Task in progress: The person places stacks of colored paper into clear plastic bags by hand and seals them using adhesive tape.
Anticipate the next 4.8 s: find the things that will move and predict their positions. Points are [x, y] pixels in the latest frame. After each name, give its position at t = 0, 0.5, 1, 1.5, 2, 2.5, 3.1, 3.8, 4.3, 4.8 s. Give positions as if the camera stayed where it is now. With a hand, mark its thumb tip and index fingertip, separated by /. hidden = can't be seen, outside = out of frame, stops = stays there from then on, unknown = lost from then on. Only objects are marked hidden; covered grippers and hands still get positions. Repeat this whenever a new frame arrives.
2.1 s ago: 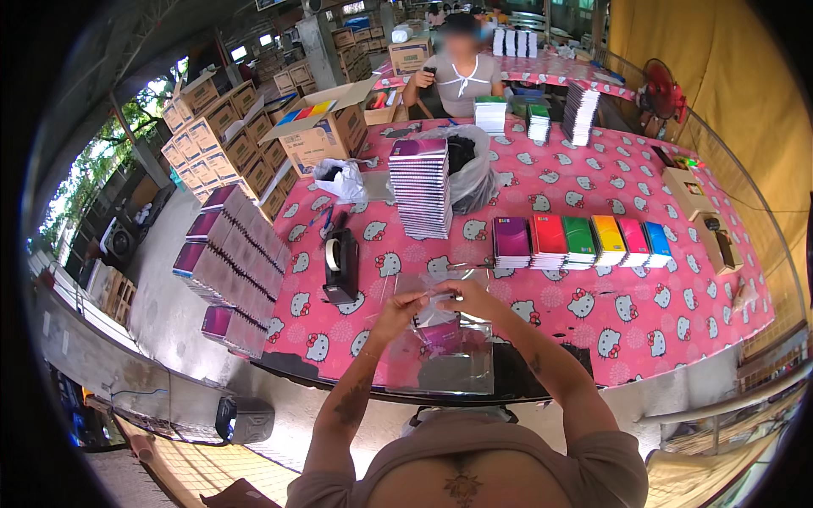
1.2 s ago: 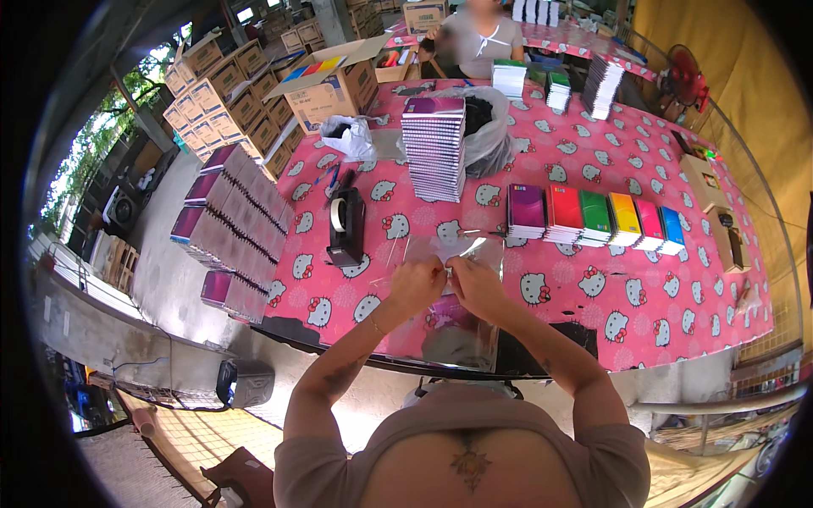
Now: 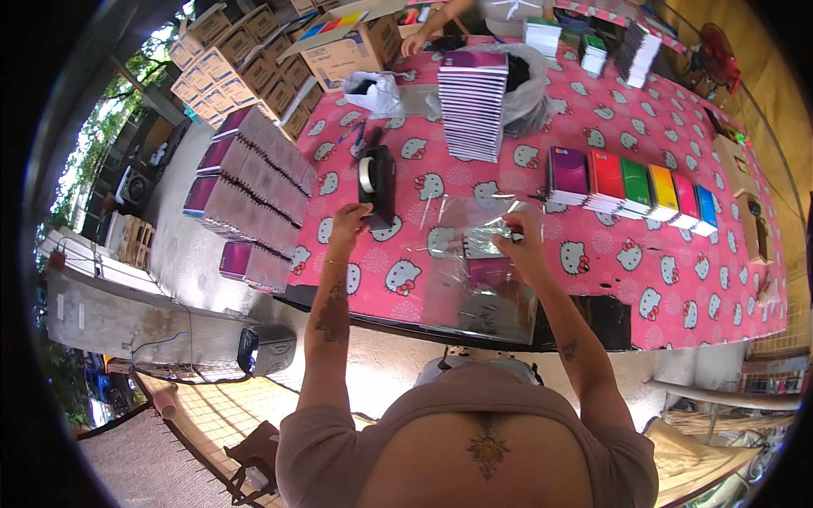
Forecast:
plastic-wrapped purple notebook bundle: [489, 257] [488, 257] [480, 259] [478, 268] [486, 268] [488, 272] [482, 279] [486, 273] stops
left hand: [366, 203]/[364, 206] [383, 218]/[384, 216] [477, 228]/[470, 228] [495, 261]/[490, 209] [469, 261]/[459, 238] [364, 204]/[363, 204] [425, 241]/[433, 230] [491, 250]/[500, 248] [473, 237]/[475, 221] [465, 240]/[471, 235]
right hand: [493, 239]/[503, 219] [498, 239]/[508, 219] [490, 238]/[501, 213] [501, 271]/[490, 272] [495, 268]/[498, 239] [497, 242]/[501, 221] [466, 270]/[473, 250] [488, 297]/[483, 267] [484, 247]/[485, 231] [473, 245]/[475, 226]

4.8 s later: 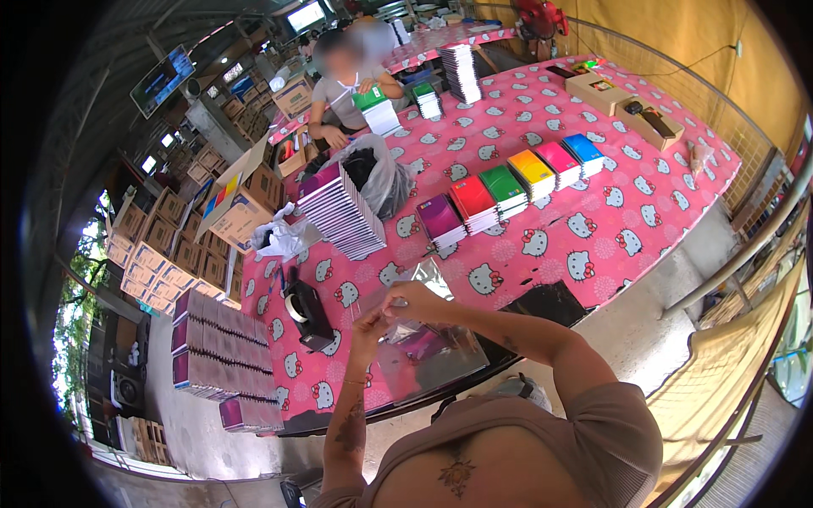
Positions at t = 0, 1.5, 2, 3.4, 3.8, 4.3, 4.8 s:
plastic-wrapped purple notebook bundle: [414, 334] [404, 324] [387, 338] [215, 426] [213, 409] [253, 376] [253, 376]
left hand: [386, 319]/[389, 313] [311, 326]/[300, 327] [308, 346]/[310, 347] [247, 426]/[244, 422] [218, 424]/[230, 433] [423, 292]/[411, 279] [562, 175]/[559, 164]
right hand: [387, 319]/[383, 304] [404, 316]/[400, 303] [408, 313]/[403, 300] [407, 330]/[401, 308] [440, 335]/[436, 323] [561, 234]/[566, 213] [605, 169]/[601, 160]

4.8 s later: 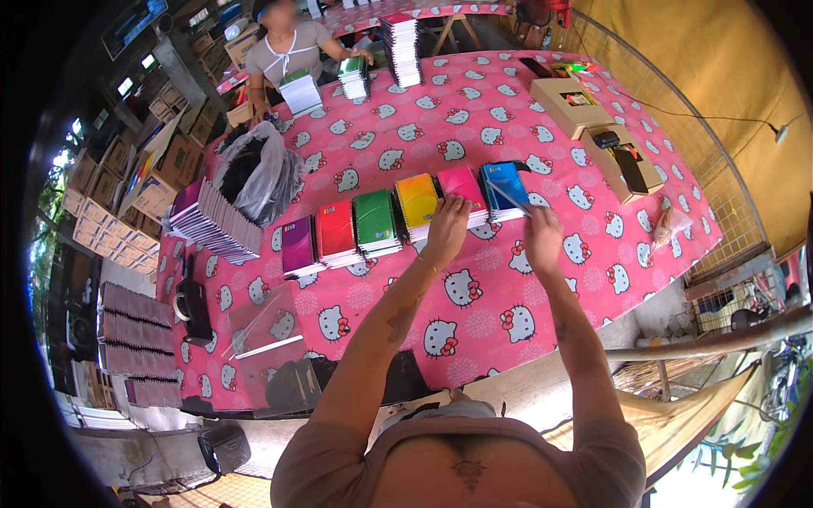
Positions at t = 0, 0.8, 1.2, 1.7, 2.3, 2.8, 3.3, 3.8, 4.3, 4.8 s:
blue spiral notebook: [506, 187] [493, 304] [493, 304] [493, 304] [493, 304] [493, 304] hidden hidden hidden hidden
pink spiral notebook: [461, 188] [463, 296] [463, 296] hidden hidden hidden hidden hidden hidden hidden
yellow spiral notebook: [417, 199] [427, 198] [477, 303] [489, 301] [489, 301] [489, 301] hidden hidden hidden hidden
red spiral notebook: [335, 229] [335, 229] [349, 220] [469, 301] [456, 306] hidden hidden hidden hidden hidden
pink spiral notebook: hidden [475, 190] [475, 190] [475, 190] [470, 245] [485, 290] hidden hidden hidden hidden
green spiral notebook: hidden hidden [389, 215] [389, 215] [381, 218] [466, 299] [443, 303] [443, 303] hidden hidden
blue spiral notebook: hidden [518, 188] [518, 188] [518, 188] [518, 188] [526, 189] [488, 304] [492, 306] [480, 296] [454, 301]
yellow spiral notebook: hidden hidden [434, 199] [434, 199] [434, 199] [434, 199] [458, 263] [476, 358] [476, 358] [424, 406]
purple spiral notebook: [297, 244] [297, 244] [297, 244] [297, 244] [297, 244] [297, 244] [297, 244] [296, 244] [455, 315] [435, 320]
left hand: [471, 216]/[472, 201] [389, 242]/[384, 215] [352, 250]/[357, 230] [475, 311]/[472, 288] [378, 247]/[380, 222] [461, 301]/[462, 278] [453, 225]/[450, 217] [303, 247]/[290, 255] [455, 289]/[459, 266] [411, 345]/[404, 312]
right hand: [534, 222]/[533, 209] [444, 228]/[437, 209] [501, 288]/[491, 286] [496, 285]/[481, 281] [478, 274]/[471, 261] [511, 229]/[512, 206] [472, 319]/[469, 305] [494, 304]/[496, 287] [484, 282]/[476, 283] [441, 310]/[441, 305]

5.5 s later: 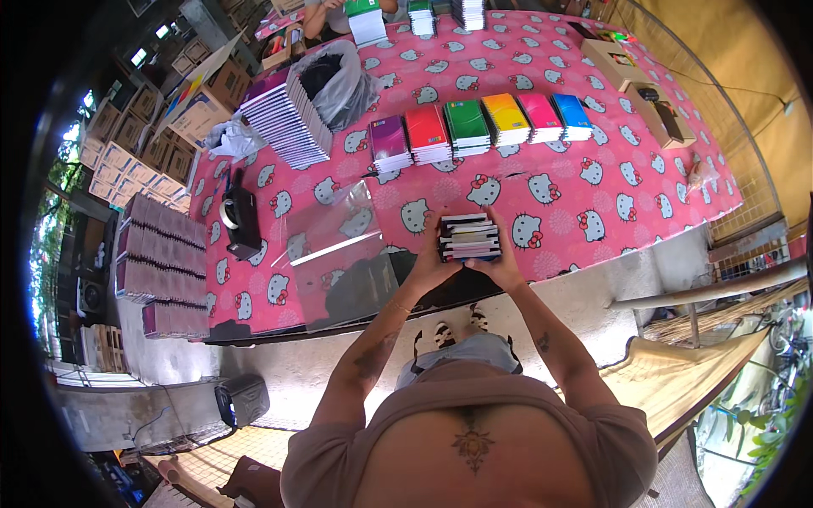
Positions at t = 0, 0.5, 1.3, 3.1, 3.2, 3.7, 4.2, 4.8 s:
blue spiral notebook: [470, 257] [464, 248] [471, 250] [324, 244] stops
left hand: [462, 261]/[444, 209] [466, 259]/[439, 215] [474, 254]/[452, 212] [322, 306]/[321, 300] [315, 296]/[313, 291] [322, 299]/[317, 294] [315, 302]/[313, 300] [304, 286]/[304, 280]
right hand: [464, 263]/[490, 207] [454, 255]/[474, 209] [459, 252]/[467, 211] [377, 288]/[374, 284] [371, 279]/[367, 273] [369, 287]/[369, 275] [382, 306]/[370, 278] [368, 286]/[363, 259]

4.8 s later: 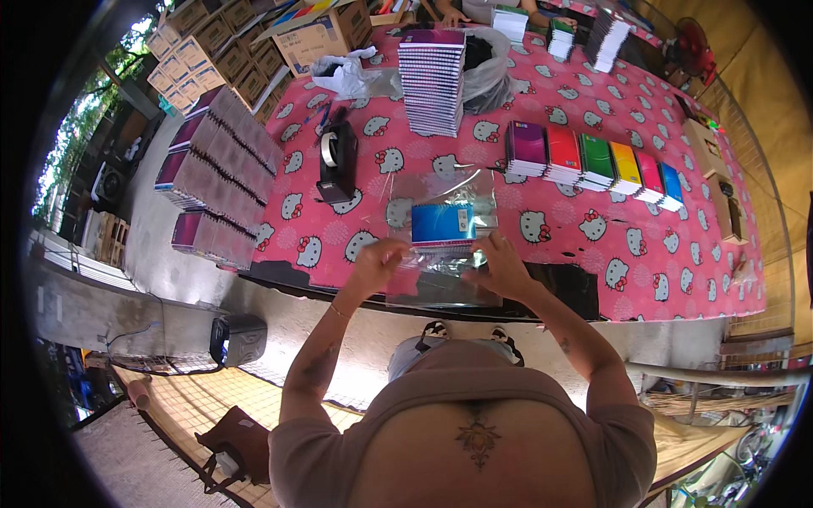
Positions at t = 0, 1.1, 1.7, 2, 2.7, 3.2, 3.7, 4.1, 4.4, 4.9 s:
clear plastic sheet: [442, 226] [446, 214] [447, 209] [448, 208] [451, 210] [448, 211] [443, 226] stops
left hand: [403, 255]/[405, 248] [397, 216]/[401, 218] [445, 186]/[441, 179] [445, 182]/[440, 171] [450, 180]/[450, 176] [447, 183]/[446, 178] [443, 220]/[445, 217] [444, 224]/[446, 226] [449, 230]/[449, 222] [326, 200]/[323, 196]
right hand: [470, 276]/[476, 249] [433, 268]/[435, 238] [435, 266]/[433, 240] [435, 266]/[432, 240] [438, 266]/[433, 239] [440, 264]/[433, 239] [435, 264]/[432, 239] [441, 258]/[441, 226] [456, 245]/[456, 220] [456, 250]/[456, 223]

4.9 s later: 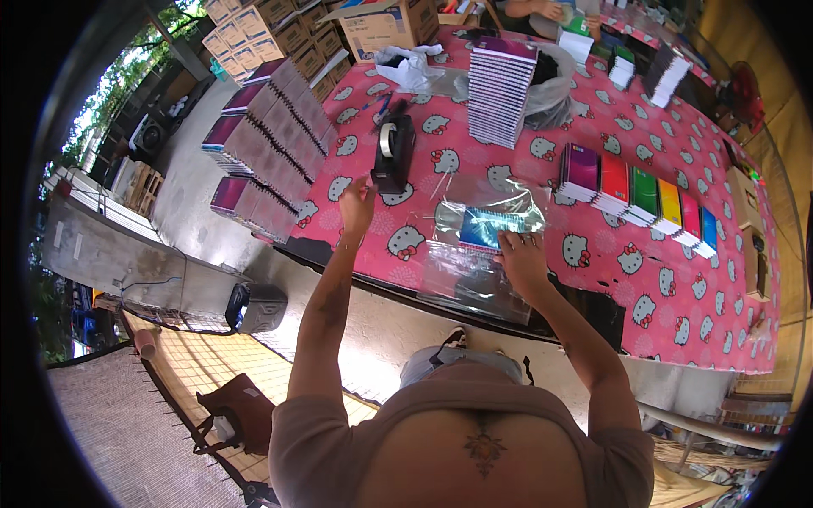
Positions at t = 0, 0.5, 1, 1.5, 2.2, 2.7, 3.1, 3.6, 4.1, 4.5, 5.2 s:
left hand: [375, 189]/[372, 185] [371, 190]/[371, 189] [482, 229]/[472, 226] [493, 255]/[486, 241] [390, 181]/[379, 170] [373, 186]/[371, 186] [461, 220]/[468, 206] [486, 215]/[494, 206] [479, 213]/[478, 194] [482, 243]/[487, 214] [488, 215]/[482, 211]
right hand: [497, 261]/[501, 234] [495, 261]/[499, 238] [494, 261]/[498, 241] [486, 232]/[490, 214] [507, 237]/[509, 223] [484, 231]/[481, 209] [472, 241]/[470, 217] [506, 254]/[504, 223] [501, 208]/[493, 193] [502, 246]/[498, 207] [507, 218]/[506, 201]

